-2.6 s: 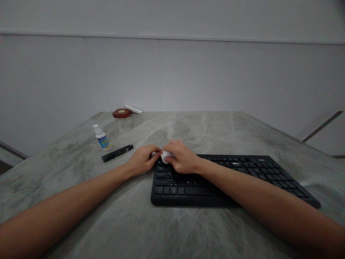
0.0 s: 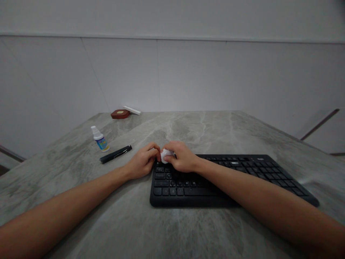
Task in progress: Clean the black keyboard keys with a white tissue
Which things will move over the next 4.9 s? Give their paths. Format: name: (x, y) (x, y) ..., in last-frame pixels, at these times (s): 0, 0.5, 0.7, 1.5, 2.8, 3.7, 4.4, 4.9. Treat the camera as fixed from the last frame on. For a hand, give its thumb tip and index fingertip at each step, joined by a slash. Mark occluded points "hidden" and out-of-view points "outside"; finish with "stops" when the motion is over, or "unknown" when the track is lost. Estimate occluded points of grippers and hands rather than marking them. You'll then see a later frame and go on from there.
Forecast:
white tissue: (166, 155) (165, 156) (165, 156) (165, 158) (164, 157) (157, 164) (162, 156) (160, 161)
right hand: (166, 159)/(162, 158) (166, 160)/(162, 158) (167, 160)/(163, 158) (166, 160)/(164, 158) (162, 160)/(160, 157) (158, 164)/(154, 163) (163, 158)/(158, 157) (162, 162)/(158, 163)

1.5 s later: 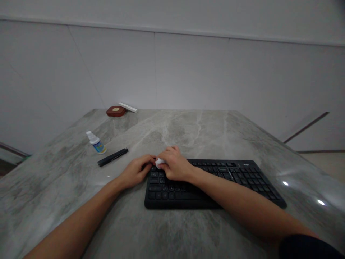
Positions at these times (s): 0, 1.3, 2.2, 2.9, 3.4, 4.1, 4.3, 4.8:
white tissue: (160, 163) (159, 162) (152, 168) (157, 161) (155, 166) (156, 164) (156, 162) (157, 165)
right hand: (160, 165)/(158, 163) (157, 165)/(155, 162) (153, 168)/(149, 168) (158, 162)/(154, 161) (157, 167)/(153, 168) (157, 167)/(154, 167) (157, 165)/(154, 163) (157, 168)/(154, 167)

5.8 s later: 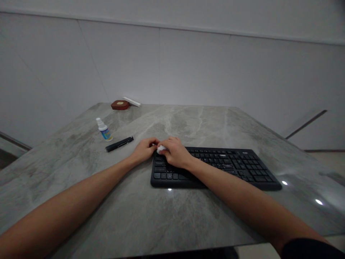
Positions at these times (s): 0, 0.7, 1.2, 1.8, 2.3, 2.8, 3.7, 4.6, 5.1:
right hand: (162, 151)/(158, 150) (165, 151)/(161, 150) (164, 153)/(160, 152) (164, 152)/(160, 151) (164, 151)/(160, 151) (164, 154)/(159, 153) (158, 155)/(155, 156) stops

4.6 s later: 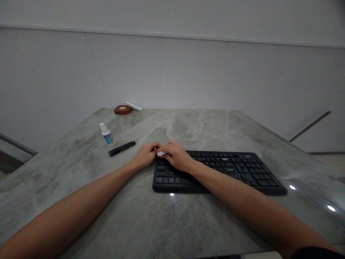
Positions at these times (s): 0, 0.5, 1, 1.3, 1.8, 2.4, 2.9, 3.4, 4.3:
white tissue: (161, 153) (160, 155) (165, 154) (168, 150) (168, 151) (165, 155) (166, 153) (168, 152) (166, 160)
right hand: (160, 155)/(157, 155) (159, 157)/(156, 157) (165, 156)/(162, 155) (167, 153)/(165, 152) (167, 152)/(165, 152) (165, 157)/(161, 156) (165, 155)/(162, 154) (167, 154)/(165, 154) (165, 162)/(163, 162)

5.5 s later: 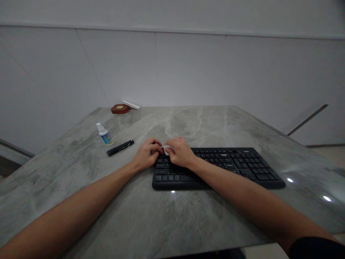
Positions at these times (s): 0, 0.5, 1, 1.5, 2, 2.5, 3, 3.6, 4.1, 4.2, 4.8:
left hand: (157, 152)/(163, 155) (159, 154)/(163, 156) (160, 154)/(163, 156) (160, 153)/(163, 155) (161, 154)/(164, 153) (163, 151)/(163, 150) (162, 148)/(164, 141) (162, 149)/(159, 140) (154, 151)/(161, 147) stops
right hand: (166, 149)/(164, 150) (167, 149)/(166, 152) (166, 152)/(167, 157) (164, 154)/(164, 158) (161, 150)/(160, 151) (166, 146)/(162, 140) (164, 144)/(165, 138) (163, 145)/(162, 144) (162, 154)/(165, 156) (162, 154)/(165, 156) (163, 149)/(165, 151)

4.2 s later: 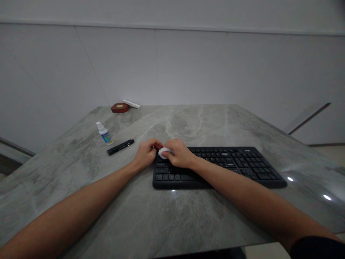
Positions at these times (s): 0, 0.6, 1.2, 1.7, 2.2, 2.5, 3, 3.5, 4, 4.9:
right hand: (162, 153)/(165, 155) (163, 148)/(165, 150) (162, 148)/(164, 150) (161, 147)/(160, 148) (163, 149)/(164, 151) (163, 149)/(165, 151) (164, 148)/(166, 150) (163, 150)/(166, 152) (160, 154)/(160, 155) (159, 153)/(161, 153)

